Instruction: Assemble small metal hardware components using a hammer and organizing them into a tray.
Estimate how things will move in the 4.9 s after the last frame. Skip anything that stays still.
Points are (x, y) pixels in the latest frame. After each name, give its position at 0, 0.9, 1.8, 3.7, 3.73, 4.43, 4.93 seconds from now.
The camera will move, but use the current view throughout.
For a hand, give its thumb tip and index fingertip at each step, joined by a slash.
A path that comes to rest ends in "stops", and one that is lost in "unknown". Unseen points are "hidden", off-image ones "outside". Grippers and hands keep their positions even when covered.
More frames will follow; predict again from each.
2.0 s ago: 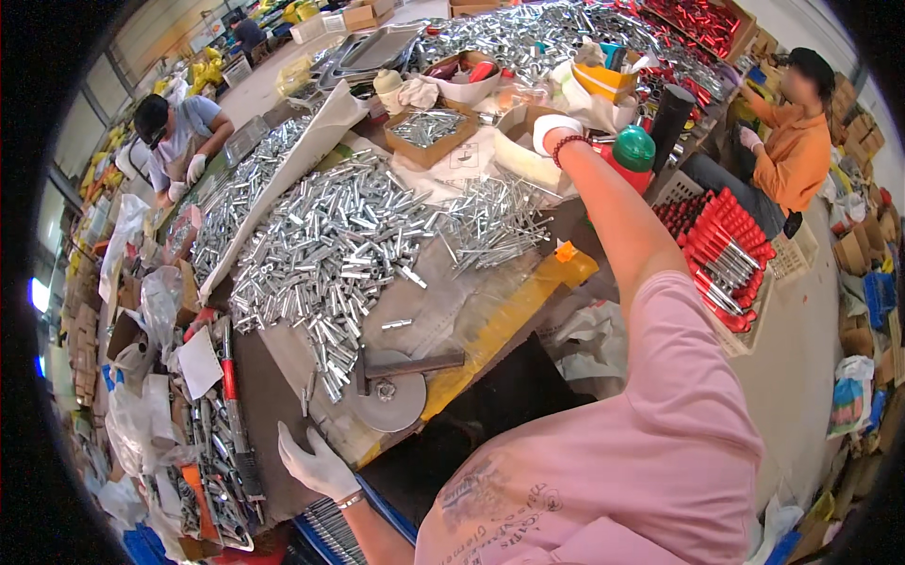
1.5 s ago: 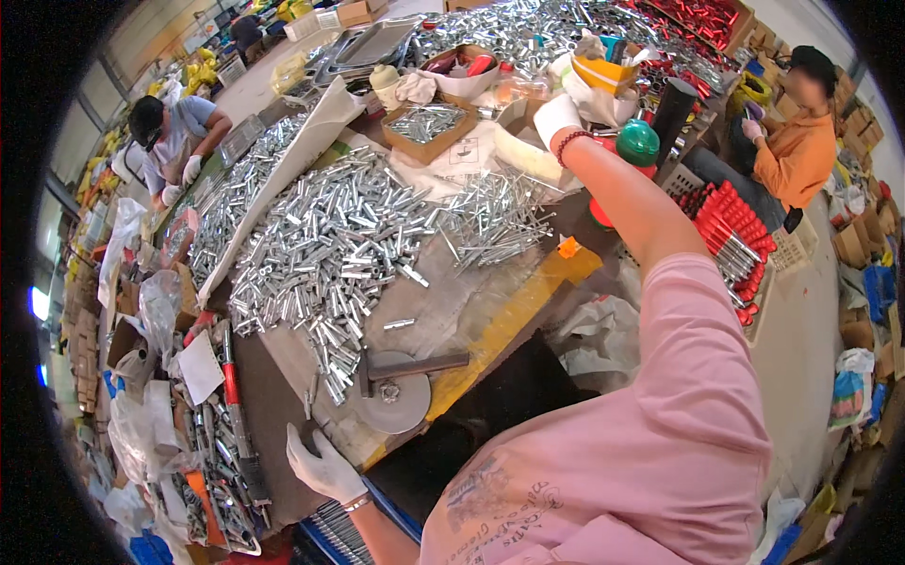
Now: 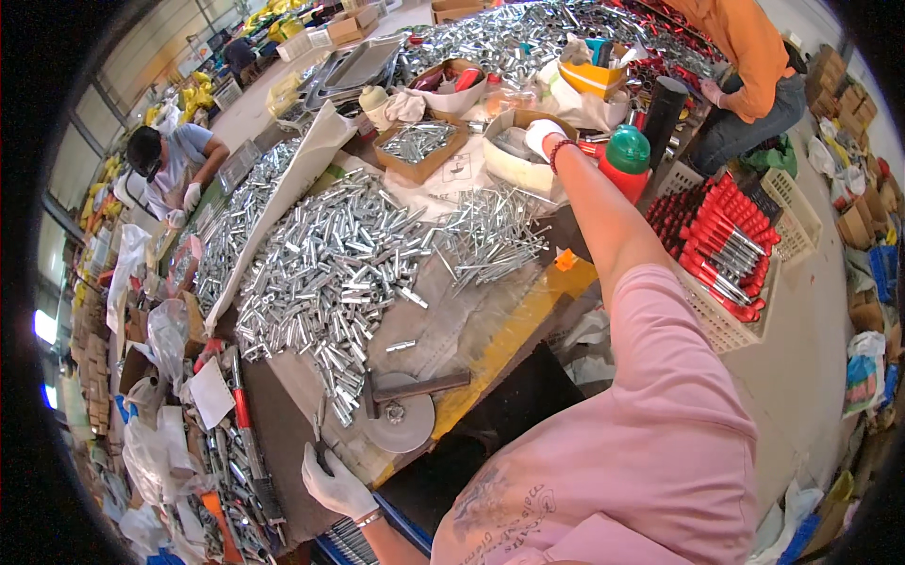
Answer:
small clear plastic container: (515, 144) (443, 278) (510, 128) hidden hidden hidden hidden
bunch of small metal rivets: (515, 147) (439, 283) (426, 333) stops
left hand: (324, 453)/(306, 447) (325, 473)/(307, 468) unknown
right hand: (528, 134)/(530, 136) (443, 268)/(440, 260) (514, 127)/(515, 115) (465, 265)/(464, 264) (463, 266)/(463, 265) (421, 415)/(420, 416) (418, 420)/(413, 422)

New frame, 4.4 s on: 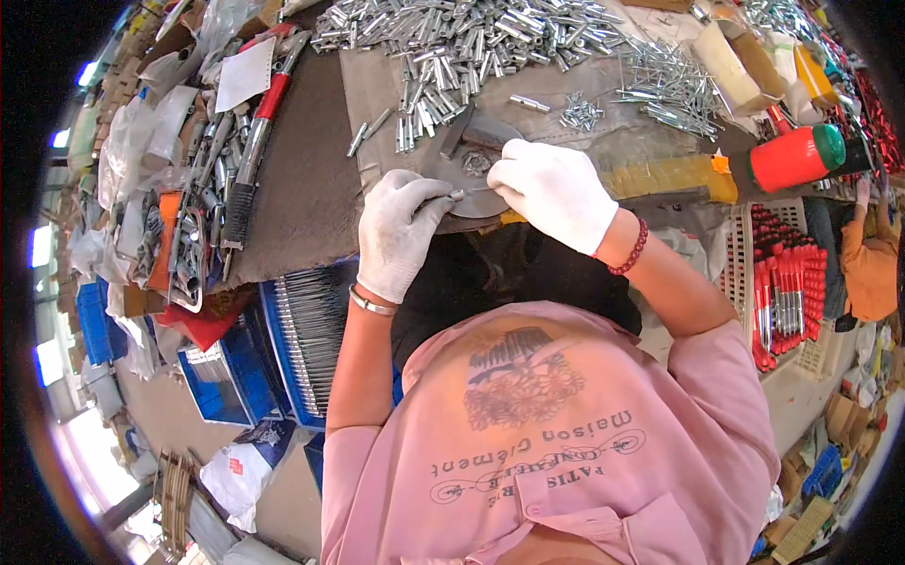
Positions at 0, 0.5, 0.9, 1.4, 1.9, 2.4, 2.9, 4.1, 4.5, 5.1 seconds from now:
hammer with dark handle: (496, 143) (496, 143) (496, 143) (496, 143) (496, 143) (496, 143) (509, 144) (509, 147) (505, 189) (532, 170)
thin metal rod: (478, 189) (476, 194) (475, 199) (497, 193) (505, 187) (487, 197) (501, 190) (503, 197) (488, 197) (496, 185)
right hand: (507, 185)/(505, 185) (504, 188)/(496, 186) (503, 197)/(499, 193) (604, 72)/(606, 73) (545, 125)/(543, 121) (483, 196)/(479, 189) (536, 158)/(519, 131) (536, 162)/(528, 139) (547, 219)/(518, 178) (565, 211)/(543, 159)

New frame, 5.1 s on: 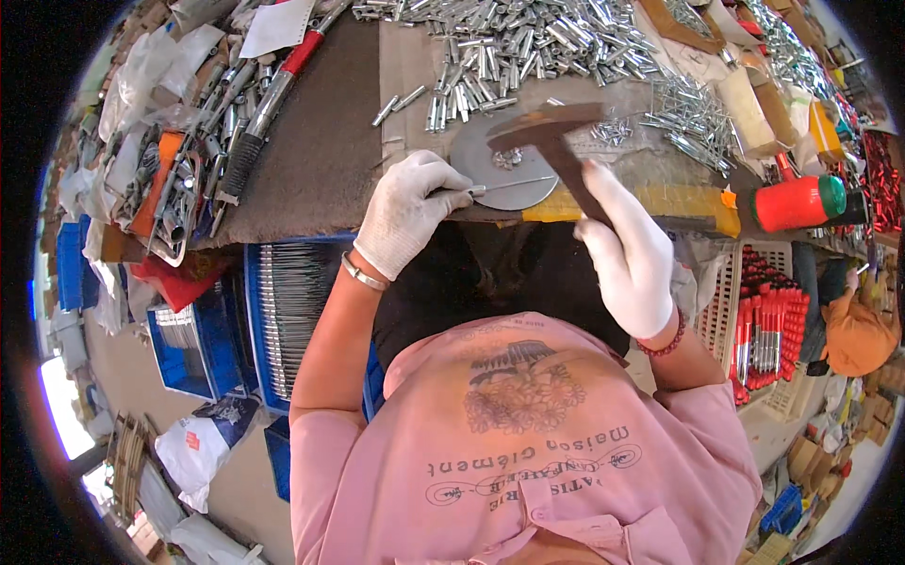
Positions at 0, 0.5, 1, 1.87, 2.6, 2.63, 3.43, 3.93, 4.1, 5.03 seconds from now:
hammer with dark handle: (568, 169) (551, 148) stops
silver metal socket sleeve: (475, 191) (474, 196) (469, 200) (293, 388) hidden hidden hidden hidden hidden hidden
thin metal rod: (519, 182) (501, 209) (487, 244) (317, 388) hidden hidden hidden hidden hidden hidden
silver metal socket sleeve: (386, 110) (386, 110) (386, 110) (386, 110) (386, 110) (386, 110) (386, 110) (386, 110) (396, 116) (463, 157)
left hand: (463, 201)/(461, 189) (462, 197)/(463, 183) (464, 226)/(447, 190) (296, 394)/(282, 392) (232, 326)/(225, 325) (243, 317)/(232, 313) (296, 396)/(266, 394) (240, 348)/(222, 347) (236, 277)/(225, 271) (451, 161)/(451, 143)
right hand: (593, 216)/(582, 161) (525, 227)/(534, 218) (490, 275)/(488, 258) (468, 284)/(448, 257) (475, 287)/(459, 267) (470, 292)/(454, 272) (483, 277)/(469, 261) (492, 272)/(477, 256) (490, 277)/(475, 261) (654, 142)/(654, 140)

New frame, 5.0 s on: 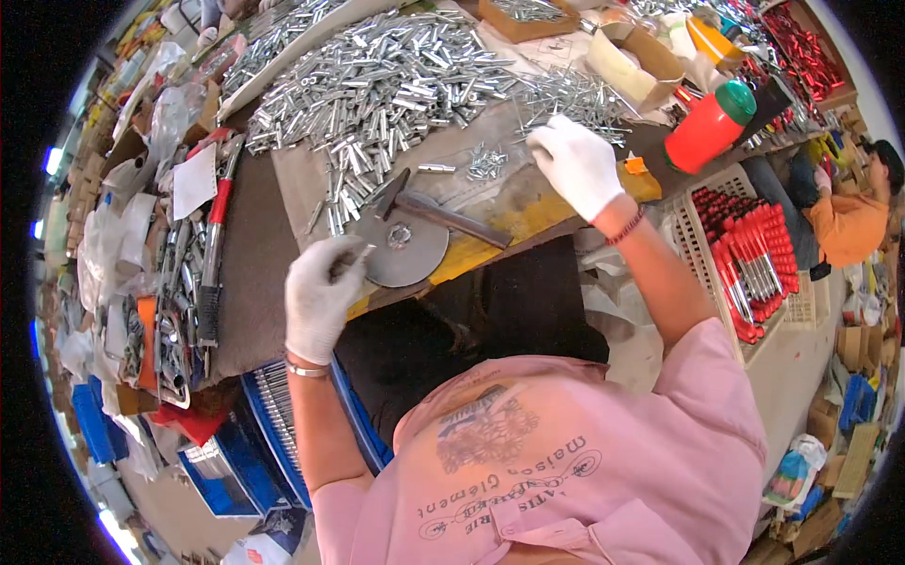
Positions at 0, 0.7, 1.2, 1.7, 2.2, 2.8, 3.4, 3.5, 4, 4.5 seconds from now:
hammer with dark handle: (440, 216) (440, 216) (440, 216) (440, 216) (440, 216) (440, 216) (440, 216) (440, 216) (440, 216) (433, 234)
silver metal socket sleeve: (363, 253) (389, 269) stops
thin metal rod: hidden (431, 245) (417, 254) (410, 256) (406, 260) (423, 251) (416, 258) (412, 258) (412, 259) (424, 250)
left hand: (359, 258)/(353, 243) (387, 276)/(384, 270) stops
right hand: (538, 151)/(538, 149) (449, 235)/(434, 228) (450, 248)/(441, 248) (441, 249)/(434, 248) (434, 258)/(424, 256) (485, 172)/(482, 171) (410, 255)/(410, 250) (406, 258)/(407, 253) (409, 259)/(401, 243) (466, 246)/(430, 216)

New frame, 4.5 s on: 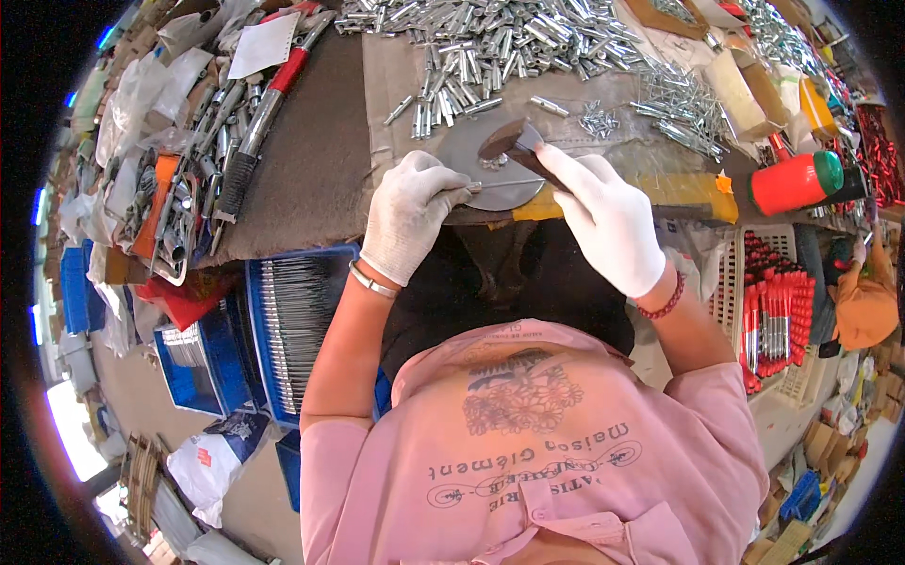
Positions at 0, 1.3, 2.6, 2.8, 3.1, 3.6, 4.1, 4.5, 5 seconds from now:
hammer with dark handle: (542, 167) (539, 140) stops
silver metal socket sleeve: (472, 186) (495, 176) (301, 375) (294, 386) (286, 367) hidden hidden hidden hidden
thin metal rod: (512, 182) (525, 218) (331, 379) (326, 388) (316, 369) hidden hidden hidden hidden
left hand: (464, 195)/(461, 186) (483, 193)/(467, 160) (312, 376)/(298, 374) (304, 386)/(290, 386) (295, 363)/(283, 363) (288, 325)/(276, 325) (280, 270)/(271, 271) (289, 259)/(276, 259) (236, 299)/(237, 296)
right hand: (564, 193)/(544, 148) (534, 225)/(521, 222) (530, 176)/(516, 156) (531, 177)/(518, 156) (538, 183)/(522, 162) (542, 185)/(525, 163) (541, 191)/(524, 170) (545, 194)/(527, 174) (537, 197)/(519, 180)

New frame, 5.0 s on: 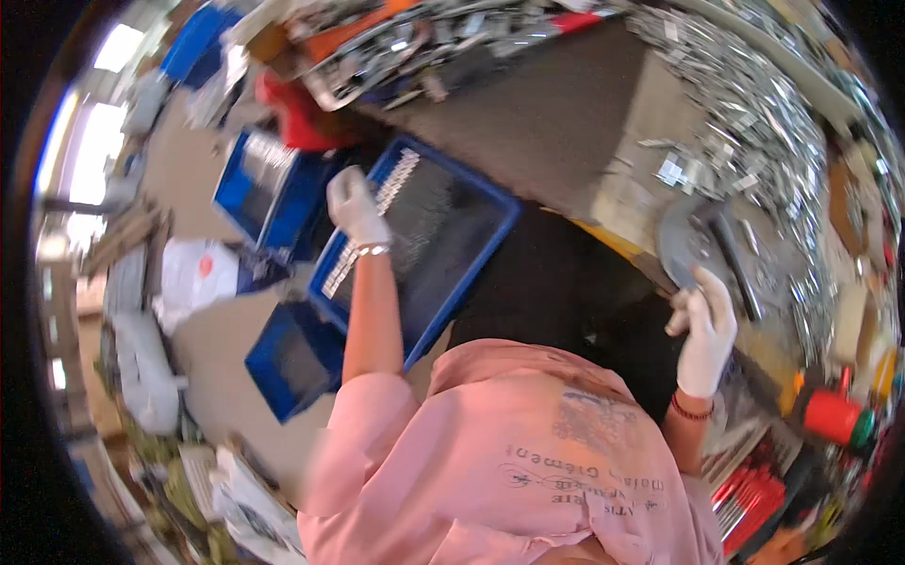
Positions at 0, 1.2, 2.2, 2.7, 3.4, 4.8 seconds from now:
hammer with dark handle: (731, 257) (731, 257) (731, 257) (731, 257) (731, 257) (732, 281)
silver metal socket sleeve: (655, 143) (669, 250) (674, 253) (669, 253) stops
thin metal rod: hidden hidden (675, 256) (676, 261) (689, 268) (688, 275)
left hand: (363, 163)/(363, 162) (650, 240)/(653, 232) (658, 248)/(662, 240) (651, 248)/(660, 243) stops
right hand: (695, 294)/(691, 271) (789, 316)/(789, 318) (686, 264)/(684, 262) (684, 264)/(685, 260) (758, 277)/(759, 278) (722, 315)/(737, 277)

